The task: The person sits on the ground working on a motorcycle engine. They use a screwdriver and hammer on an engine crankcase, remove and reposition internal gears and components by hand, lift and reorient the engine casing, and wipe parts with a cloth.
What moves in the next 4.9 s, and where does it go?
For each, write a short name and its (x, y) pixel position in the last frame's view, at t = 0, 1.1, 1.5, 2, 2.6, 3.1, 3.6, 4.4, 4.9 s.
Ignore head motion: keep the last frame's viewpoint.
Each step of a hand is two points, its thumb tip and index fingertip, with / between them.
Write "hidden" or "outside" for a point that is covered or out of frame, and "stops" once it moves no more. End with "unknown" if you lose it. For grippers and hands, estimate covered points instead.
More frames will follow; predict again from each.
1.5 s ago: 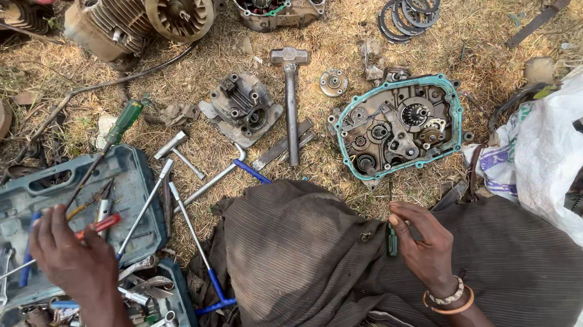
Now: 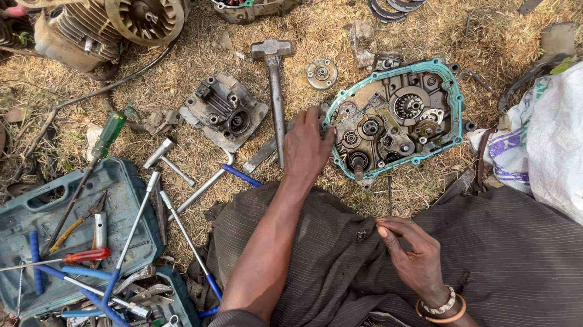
small green-handled screwdriver: (390, 204) (390, 226) stops
small brass-colored gear: (426, 130) (426, 130) (426, 130) (426, 130) (435, 132) (392, 149) (391, 139) (399, 148) (404, 151)
small thin dark metal part: hidden (350, 116) (424, 201) hidden hidden hidden hidden hidden hidden
left hand: (333, 130)/(321, 120) (342, 116)/(342, 112) (405, 197)/(410, 186) (314, 97)/(313, 93) (344, 110)/(345, 104) (393, 169)/(389, 133) (373, 151)/(384, 119) (353, 125)/(382, 134) (368, 139)/(375, 140)
right hand: (380, 233)/(379, 225) (378, 231)/(377, 222) (430, 215)/(434, 190) (582, 174)/outside (448, 139)/(452, 135) (419, 156)/(414, 147) (396, 157)/(412, 133) (418, 153)/(411, 129) (424, 159)/(414, 142)

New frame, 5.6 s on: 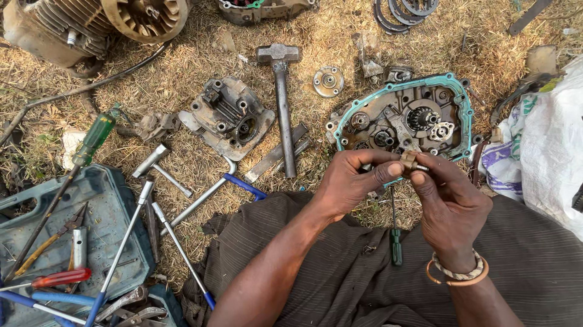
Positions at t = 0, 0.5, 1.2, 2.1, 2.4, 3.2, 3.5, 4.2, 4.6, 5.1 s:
small brass-colored gear: (409, 160) (420, 153) (358, 132) hidden hidden hidden hidden hidden hidden hidden
left hand: (396, 170)/(400, 164) (411, 175)/(411, 161) (352, 150)/(353, 140) outside (273, 126)/(242, 98) (365, 132)/(365, 110) (364, 134)/(365, 109) (363, 133)/(364, 110) (348, 101)/(345, 92) (353, 129)/(374, 118)
right hand: (414, 176)/(423, 157) (458, 177)/(431, 171) outside unknown

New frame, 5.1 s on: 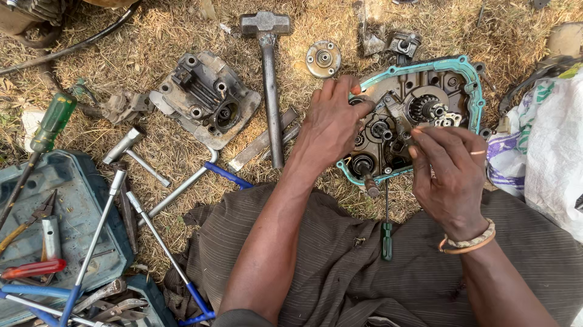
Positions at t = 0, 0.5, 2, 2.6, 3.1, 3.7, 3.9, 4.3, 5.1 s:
gear shift lever plate: (401, 125) (401, 125) (415, 134) (409, 134) (411, 139) (399, 134) (413, 131) (397, 140) (418, 128)
left hand: (347, 117)/(370, 105) (346, 125)/(358, 93) (364, 107)/(371, 95) (359, 115)/(372, 98) (357, 115)/(370, 102) (352, 117)/(371, 107) (369, 105)/(386, 95) (349, 133)/(364, 123) (394, 106)/(395, 110)
right hand: (407, 143)/(413, 126) (388, 115)/(370, 102) (392, 162)/(424, 137) (387, 157)/(418, 134) (393, 163)/(421, 131) (393, 161)/(421, 139) (397, 154)/(428, 139) (390, 163)/(420, 139) (393, 150)/(427, 147)

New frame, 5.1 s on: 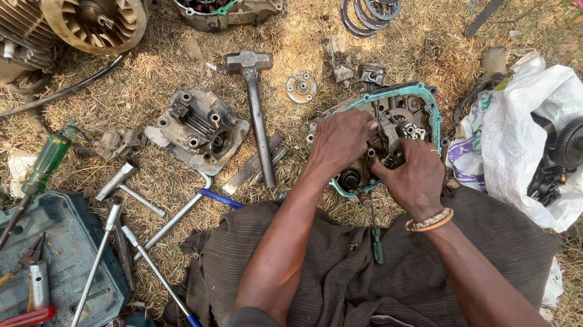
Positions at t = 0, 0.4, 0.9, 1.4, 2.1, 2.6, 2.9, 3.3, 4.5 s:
gear shift lever plate: (390, 138) (397, 139) (381, 144) (374, 151) (388, 141) (383, 141) (398, 141) (381, 149) (391, 159)
left hand: (367, 123)/(368, 127) (376, 125)/(375, 125) (359, 135)/(356, 140) (348, 146)/(345, 147) (366, 126)/(374, 116) (361, 132)/(366, 126) (374, 131)/(371, 128) (361, 155)/(357, 142) (369, 205)/(372, 189)
right hand: (371, 161)/(400, 156) (380, 161)/(404, 155) (378, 167)/(399, 158) (372, 171)/(392, 157) (374, 160)/(396, 152) (369, 165)/(391, 157) (381, 163)/(401, 161) (382, 170)/(400, 160) (429, 162)/(429, 152)

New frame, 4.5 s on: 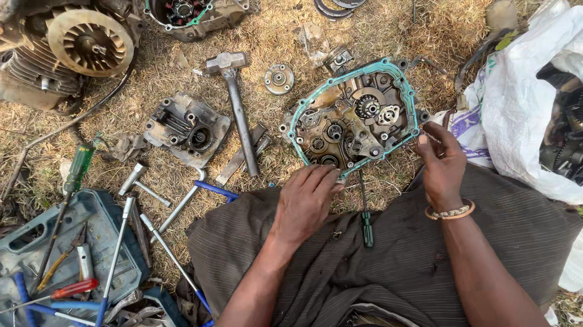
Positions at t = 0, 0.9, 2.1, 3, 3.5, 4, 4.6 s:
engine crankcase with teal gasket: (353, 120) (355, 120) (342, 55) (348, 59) (349, 64) (339, 90) (371, 114)
small green-handled screwdriver: (366, 219) (461, 101) (453, 106) stops
left hand: (339, 188)/(340, 171) (340, 186)/(336, 165) outside/(277, 8) (268, 0)/(279, 26) (273, 9)/(282, 33) (274, 102)/(284, 110) (296, 75)/(313, 88)
right hand: (421, 139)/(423, 129) (443, 109)/(452, 109) (412, 51)/(397, 51) (414, 42)/(383, 45) (394, 28)/(373, 39) (414, 86)/(400, 78) (450, 113)/(427, 105)

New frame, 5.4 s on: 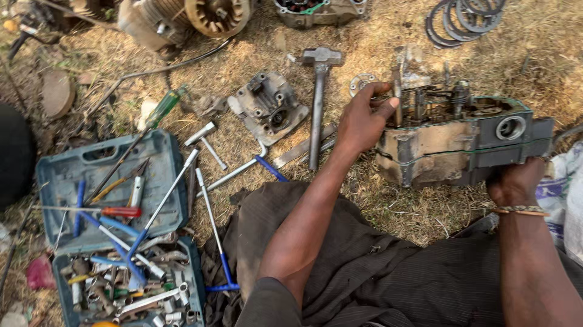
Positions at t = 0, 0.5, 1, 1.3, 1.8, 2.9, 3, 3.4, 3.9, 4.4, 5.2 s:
steel hammer: (319, 98) (319, 98) (319, 98) (319, 98) (319, 98) (323, 91) (324, 89) (317, 79) (402, 235) outside outside
dark cloth rag: (219, 263) (219, 263) outside outside (347, 247) (169, 251) stops
flat steel chisel bar: (301, 149) (301, 149) (301, 149) (301, 149) (301, 149) (301, 149) (301, 149) (301, 148) (301, 148) (332, 117) (429, 167)
left hand: (392, 97)/(383, 86) (197, 308)/(177, 296) outside outside outside/(319, 258) (336, 132)/(321, 133) (336, 127)/(326, 135) (308, 125)/(309, 123) (323, 137)/(319, 124) (338, 123)/(332, 111) (421, 168)/(426, 150)

